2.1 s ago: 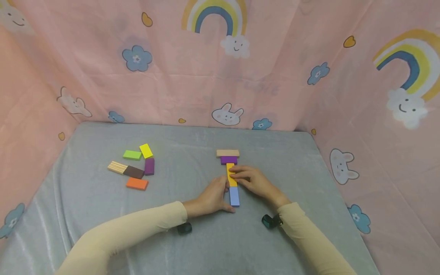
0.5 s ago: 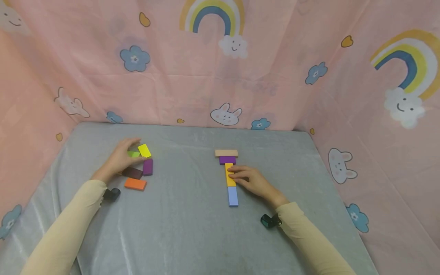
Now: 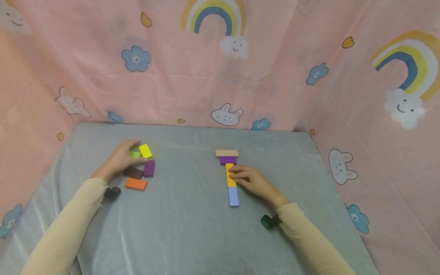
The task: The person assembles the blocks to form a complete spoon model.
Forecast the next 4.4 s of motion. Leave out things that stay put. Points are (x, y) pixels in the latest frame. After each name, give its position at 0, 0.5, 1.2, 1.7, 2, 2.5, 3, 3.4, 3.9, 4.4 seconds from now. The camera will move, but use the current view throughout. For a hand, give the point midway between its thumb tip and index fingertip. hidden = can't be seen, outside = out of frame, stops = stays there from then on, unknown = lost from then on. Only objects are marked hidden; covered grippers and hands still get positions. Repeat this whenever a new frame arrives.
yellow block: (145, 150) (145, 150) (149, 145) (181, 154) (204, 172) (228, 198) (236, 214) stops
left hand: (152, 150) (151, 151) (155, 147) (186, 155) (208, 173) (232, 198) (241, 215) (240, 217) stops

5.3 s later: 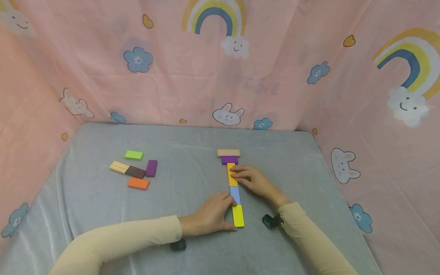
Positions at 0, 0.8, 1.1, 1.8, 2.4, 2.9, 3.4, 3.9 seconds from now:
left hand: (243, 217) (241, 219) (236, 211) (177, 166) (161, 165) (160, 167) (160, 168) (164, 167)

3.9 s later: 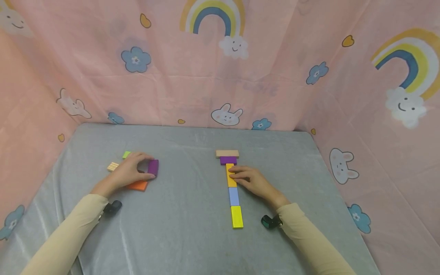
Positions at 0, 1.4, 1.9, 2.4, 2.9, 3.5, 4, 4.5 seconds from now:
dark purple block: (153, 167) (207, 143) (212, 142) stops
left hand: (162, 167) (215, 143) (220, 143) stops

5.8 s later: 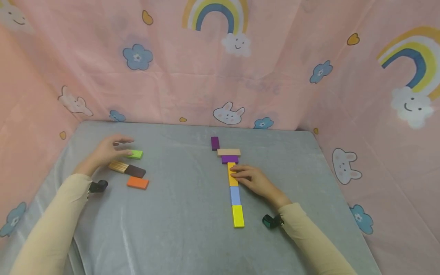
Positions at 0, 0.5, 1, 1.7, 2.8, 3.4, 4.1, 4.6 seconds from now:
lime green block: (135, 154) (135, 154) (134, 154) (136, 153) (184, 141) (208, 139) (224, 142) (227, 143)
left hand: (142, 147) (137, 154) (137, 154) (139, 152) (186, 142) (209, 139) (226, 143) (228, 144)

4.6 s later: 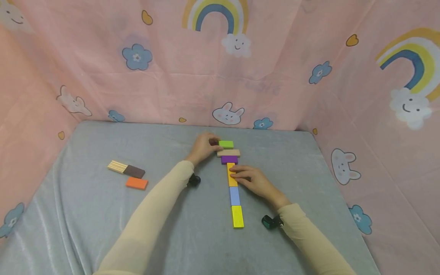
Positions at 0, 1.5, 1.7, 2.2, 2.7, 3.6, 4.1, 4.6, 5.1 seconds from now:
left hand: (228, 144) (228, 145) (228, 146) (227, 146) (215, 143) (143, 147) (126, 158) (124, 163) (127, 165)

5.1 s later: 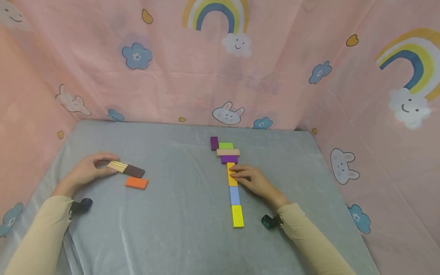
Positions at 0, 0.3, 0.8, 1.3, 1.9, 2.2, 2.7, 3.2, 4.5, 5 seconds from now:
striped wooden block: (117, 166) (117, 166) (117, 166) (117, 166) (118, 164) (121, 160) (143, 145) (175, 136) (224, 136) (226, 137)
left hand: (126, 165) (126, 166) (125, 166) (125, 166) (125, 165) (128, 161) (148, 147) (179, 137) (227, 137) (229, 138)

